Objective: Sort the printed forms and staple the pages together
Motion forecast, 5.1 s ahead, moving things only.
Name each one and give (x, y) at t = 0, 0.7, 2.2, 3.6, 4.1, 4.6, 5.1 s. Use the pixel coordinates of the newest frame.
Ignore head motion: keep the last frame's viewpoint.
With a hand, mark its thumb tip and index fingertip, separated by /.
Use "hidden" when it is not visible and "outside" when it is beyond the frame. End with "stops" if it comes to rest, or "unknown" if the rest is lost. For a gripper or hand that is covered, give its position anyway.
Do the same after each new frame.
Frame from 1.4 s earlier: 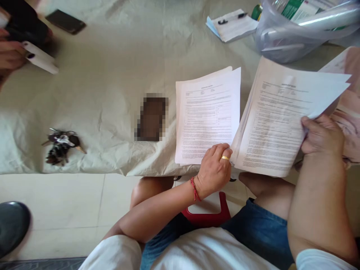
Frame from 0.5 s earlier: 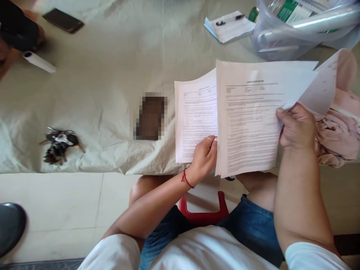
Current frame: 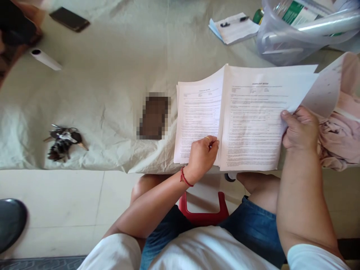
stack of printed forms: (256, 118) (255, 121) (301, 108) (304, 112) (262, 122) stops
printed form sheet: hidden hidden (253, 121) (253, 122) (227, 108) stops
left hand: (216, 141)/(218, 145) (210, 143)/(214, 149) (218, 147)/(223, 147) (218, 146)/(222, 147) (213, 146)/(222, 140) (216, 146)/(222, 145) (216, 146)/(225, 142)
right hand: (278, 112)/(283, 109) (273, 117)/(277, 110) (299, 115)/(307, 102) (296, 115)/(305, 112) (283, 116)/(292, 112) stops

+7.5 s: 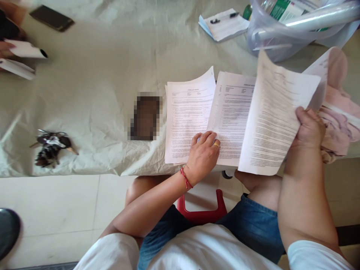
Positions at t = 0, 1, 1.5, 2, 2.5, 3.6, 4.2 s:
stack of printed forms: (274, 116) (254, 122) (255, 124) stops
printed form sheet: (232, 119) (219, 106) stops
left hand: (216, 145)/(217, 143) (225, 147)/(222, 131) (223, 148)/(224, 135) (222, 148)/(224, 138) stops
right hand: (296, 108)/(296, 110) (274, 113)/(279, 113) (274, 115)/(277, 113) (276, 115)/(280, 114) (283, 113)/(284, 115) stops

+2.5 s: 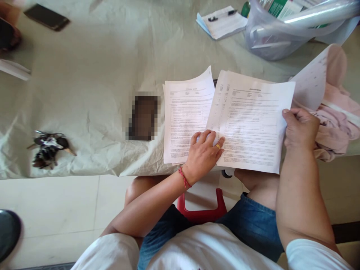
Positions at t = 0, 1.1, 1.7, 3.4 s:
stack of printed forms: (253, 124) (254, 125) (254, 125) (290, 120)
printed form sheet: (218, 105) (218, 105) (218, 105) (242, 120)
right hand: (282, 112)/(283, 113) (283, 112)/(284, 112) (282, 112)/(284, 112) (290, 113)/(294, 116)

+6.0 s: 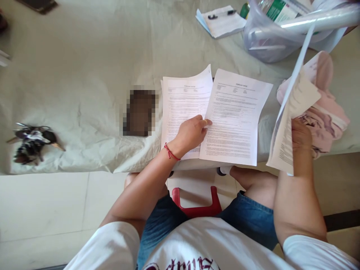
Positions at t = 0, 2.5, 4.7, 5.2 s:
stack of printed forms: (290, 116) (249, 129) hidden hidden
stack of printed forms: (185, 111) (190, 118) (199, 116) (200, 116)
left hand: (201, 128)/(209, 125) (176, 108)/(173, 105) (184, 109)/(183, 100) (185, 109)/(184, 99)
right hand: (282, 118)/(286, 116) (265, 123)/(269, 115) unknown

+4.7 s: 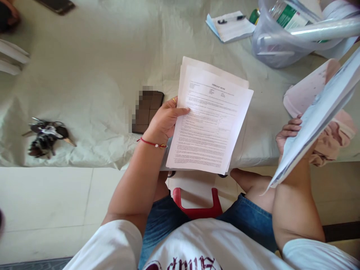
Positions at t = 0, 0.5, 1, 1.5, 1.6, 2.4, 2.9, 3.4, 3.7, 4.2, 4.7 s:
stack of printed forms: hidden hidden (280, 116) (238, 120) (238, 115) (226, 115) (227, 120) (226, 124) (223, 125) (226, 124) (219, 124)
stack of printed forms: (208, 119) (209, 119) (212, 119) (197, 121) (194, 121) (189, 125) (186, 123) (186, 123) (186, 122) (187, 125) hidden
left hand: (193, 111)/(192, 102) (193, 111)/(193, 101) (195, 112)/(194, 100) (196, 113)/(189, 106) (196, 113)/(191, 107) (190, 114)/(191, 110) (191, 110)/(191, 109) (185, 105)/(190, 109) (190, 105)/(191, 108) stops

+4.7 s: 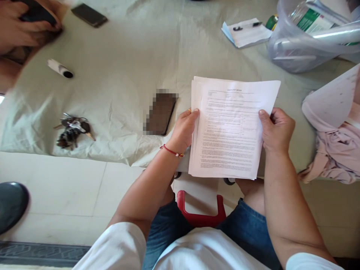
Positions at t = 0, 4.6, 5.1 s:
stack of printed forms: (231, 127) (239, 94) (240, 96)
right hand: (258, 110)/(260, 117) (242, 126)/(240, 120) (244, 127)/(241, 120)

